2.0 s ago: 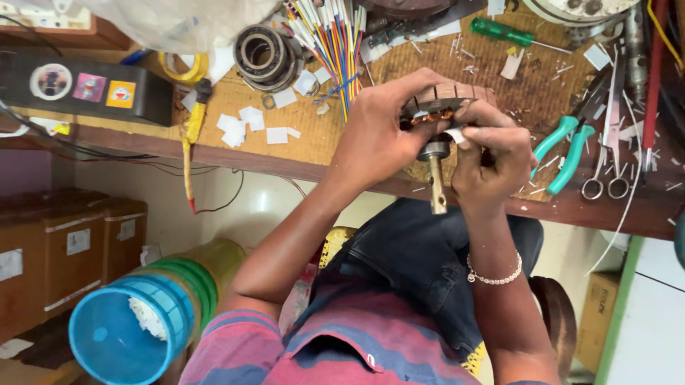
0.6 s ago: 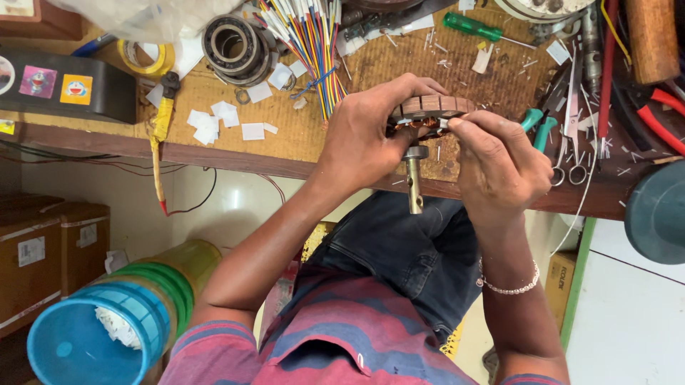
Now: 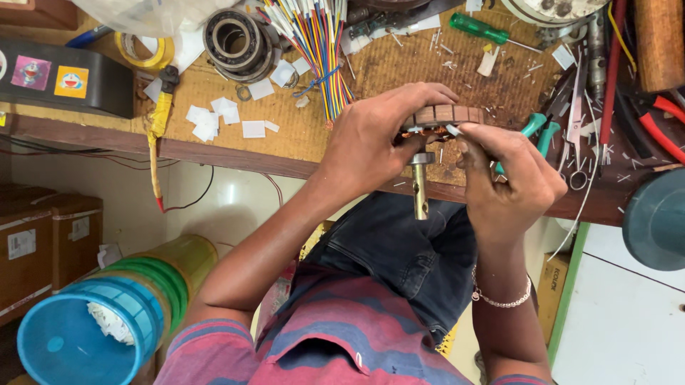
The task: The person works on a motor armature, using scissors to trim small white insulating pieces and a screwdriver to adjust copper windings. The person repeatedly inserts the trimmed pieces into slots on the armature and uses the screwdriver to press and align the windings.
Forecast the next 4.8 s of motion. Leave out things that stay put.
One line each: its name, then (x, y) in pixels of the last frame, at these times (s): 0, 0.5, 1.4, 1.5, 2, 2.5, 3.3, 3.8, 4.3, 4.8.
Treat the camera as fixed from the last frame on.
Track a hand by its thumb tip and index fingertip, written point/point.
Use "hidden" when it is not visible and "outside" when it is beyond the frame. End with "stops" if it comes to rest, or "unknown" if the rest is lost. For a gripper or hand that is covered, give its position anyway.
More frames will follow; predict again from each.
motor armature with copper windings and shaft: (439, 121) (435, 128) (462, 135) (461, 134) (459, 132) (459, 135) (449, 136) (438, 162) (427, 154) (429, 146)
small white insulating piece: (453, 130) (448, 137) (460, 148) (460, 149) (458, 148) (455, 147) (439, 147) (434, 172) (417, 141) (417, 138)
left hand: (430, 142)/(447, 97) (426, 147)/(441, 105) (435, 156)/(452, 117) (435, 156)/(449, 117) (432, 149)/(431, 130) (433, 154)/(428, 133) (429, 157)/(421, 135) (408, 158)/(450, 133) (414, 177)/(417, 127) (423, 166)/(415, 124)
right hand: (465, 131)/(469, 128) (462, 141)/(467, 134) (478, 144)/(476, 141) (480, 149)/(477, 145) (471, 150)/(469, 146) (460, 149)/(463, 149) (453, 151)/(453, 153) (428, 170)/(461, 128) (422, 162)/(455, 124) (422, 159)/(457, 116)

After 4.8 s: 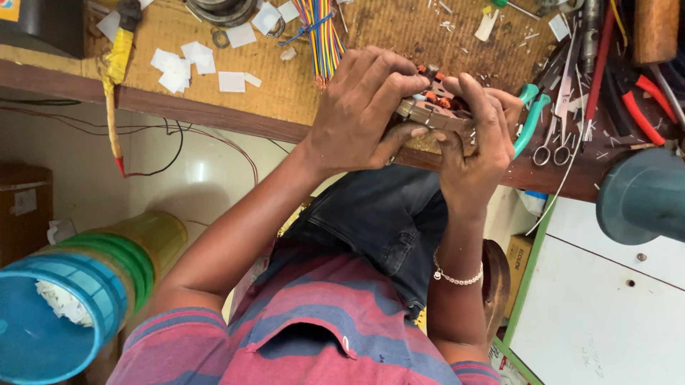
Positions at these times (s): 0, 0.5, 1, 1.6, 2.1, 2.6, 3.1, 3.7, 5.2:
motor armature with copper windings and shaft: (431, 106) (433, 103) (434, 98) (433, 94) (430, 90) (430, 88) (428, 86) (432, 95) (428, 89)
left hand: (423, 129)/(419, 79) (425, 130)/(424, 83) (429, 130)/(426, 81) (424, 125)/(423, 82) (423, 123)/(419, 81) (421, 123)/(418, 83) (421, 123)/(417, 82) (416, 133)/(424, 91) (409, 100)/(418, 77)
right hand: (424, 120)/(464, 74) (432, 115)/(461, 83) (435, 115)/(452, 88) (436, 110)/(458, 90) (431, 115)/(454, 87) (434, 108)/(454, 88) (437, 103)/(451, 89) (461, 110)/(459, 89) (446, 101)/(451, 75)

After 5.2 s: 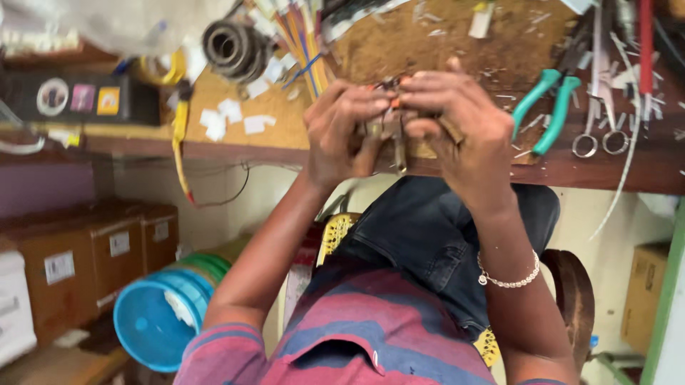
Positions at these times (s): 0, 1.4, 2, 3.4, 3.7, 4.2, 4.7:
motor armature with copper windings and shaft: (394, 109) (420, 103) (405, 102) (415, 103) (414, 106) (412, 103) (409, 102)
green-handled screwdriver: hidden (447, 16) (495, 117) (449, 159) (451, 155) (433, 156) (414, 156)
left hand: (388, 120)/(382, 99) (386, 129)/(410, 96) (393, 136)/(395, 98) (405, 138)/(401, 100) (402, 143)/(401, 104) (399, 139)/(398, 99) (399, 139)/(395, 94)
right hand: (401, 119)/(411, 92) outside (518, 110)/(551, 62) (443, 161)/(444, 135) (447, 160)/(446, 134) (431, 158)/(432, 132) (428, 163)/(428, 138)

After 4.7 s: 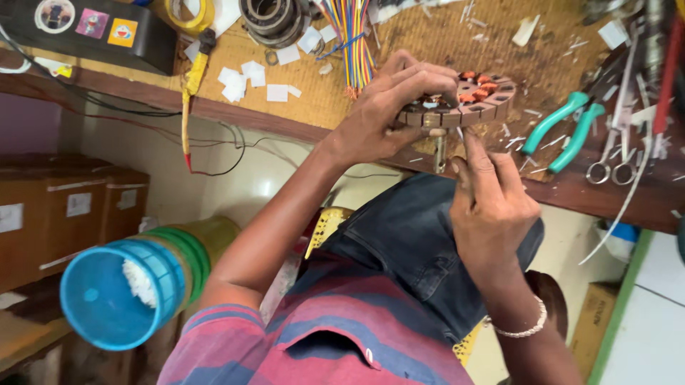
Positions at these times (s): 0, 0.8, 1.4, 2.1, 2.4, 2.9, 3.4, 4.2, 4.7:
motor armature with copper windings and shaft: (460, 99) (455, 95) (452, 99) (452, 100) (449, 103) (455, 90) (451, 91) (465, 96) (478, 105)
green-handled screwdriver: (464, 150) (464, 161) (467, 170) (474, 175) (470, 171) (494, 188) (523, 208) (535, 250) (526, 229)
left hand: (439, 135)/(452, 88) (430, 133)/(449, 95) (436, 137)/(448, 98) (437, 149)/(447, 101) (440, 139)/(448, 97) (440, 133)/(447, 86) (433, 134)/(436, 91) (452, 131)/(475, 87) (462, 133)/(479, 87)
right hand: (462, 163)/(471, 137) (455, 159)/(471, 143) (460, 162)/(476, 147) (463, 164)/(474, 141) (463, 166)/(473, 140) (485, 196)/(492, 169) (519, 210)/(524, 181) (552, 247)/(542, 228) (540, 227)/(530, 208)

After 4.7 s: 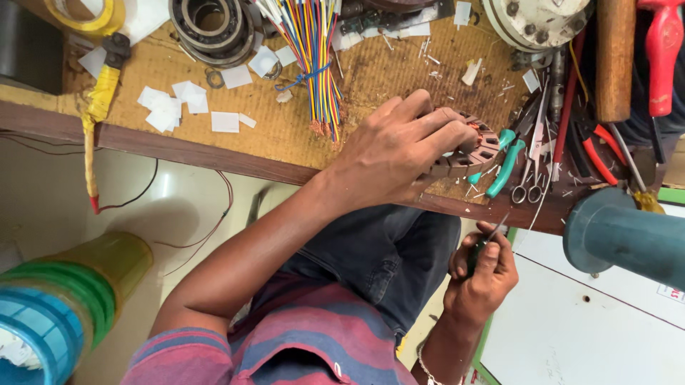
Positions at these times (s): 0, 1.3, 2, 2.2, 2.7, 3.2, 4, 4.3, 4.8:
motor armature with copper windings and shaft: (462, 150) (449, 141) (444, 141) (440, 141) (440, 140) (446, 139) (453, 137) stops
green-handled screwdriver: (481, 246) (445, 213) (454, 200) (451, 199) (451, 193) (447, 186) (469, 216) (460, 209) (453, 202)
left hand: (443, 172)/(469, 137) (436, 172)/(455, 138) (430, 173)/(446, 141) (435, 178)/(441, 140) (430, 169)/(441, 136) (443, 169)/(442, 136) (437, 170)/(452, 136) (424, 169)/(455, 147) (424, 167)/(455, 139)
right hand: (494, 245)/(482, 226) (431, 207)/(449, 185) (440, 189)/(448, 178) (441, 190)/(452, 176) (445, 191)/(455, 172) (441, 192)/(453, 170) (453, 205)/(471, 186) (445, 199)/(461, 180) (440, 192)/(454, 173)

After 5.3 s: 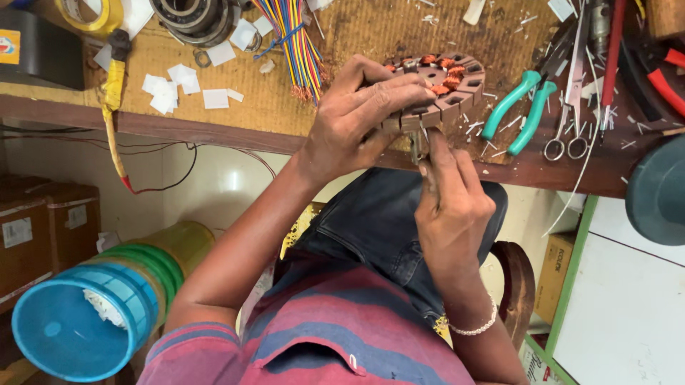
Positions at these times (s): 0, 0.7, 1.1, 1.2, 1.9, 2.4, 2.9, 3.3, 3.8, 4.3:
motor armature with copper windings and shaft: (432, 90) (425, 89) (416, 49) (417, 46) (411, 58) (419, 84) (405, 104) (410, 111) (409, 89) (409, 89)
green-handled screwdriver: (427, 148) (461, 167) (467, 89) (460, 80) (436, 78) (429, 122) (419, 144) (494, 166) (498, 18) (498, 18)
left hand: (395, 121)/(422, 87) (402, 107)/(432, 61) (408, 68)/(422, 2) (407, 66)/outside (402, 76)/(418, 23) (404, 105)/(428, 55) (388, 123)/(414, 67) (398, 134)/(427, 77) (226, 96)/(200, 69) (229, 145)/(203, 116)
right hand: (431, 167)/(436, 136) (458, 168)/(457, 137) (471, 105)/(476, 80) (467, 95)/(473, 71) (454, 99)/(457, 75) (449, 143)/(448, 118) (429, 163)/(435, 140) (493, 150)/(495, 134) (566, 113)/(554, 102) (549, 160)/(545, 142)

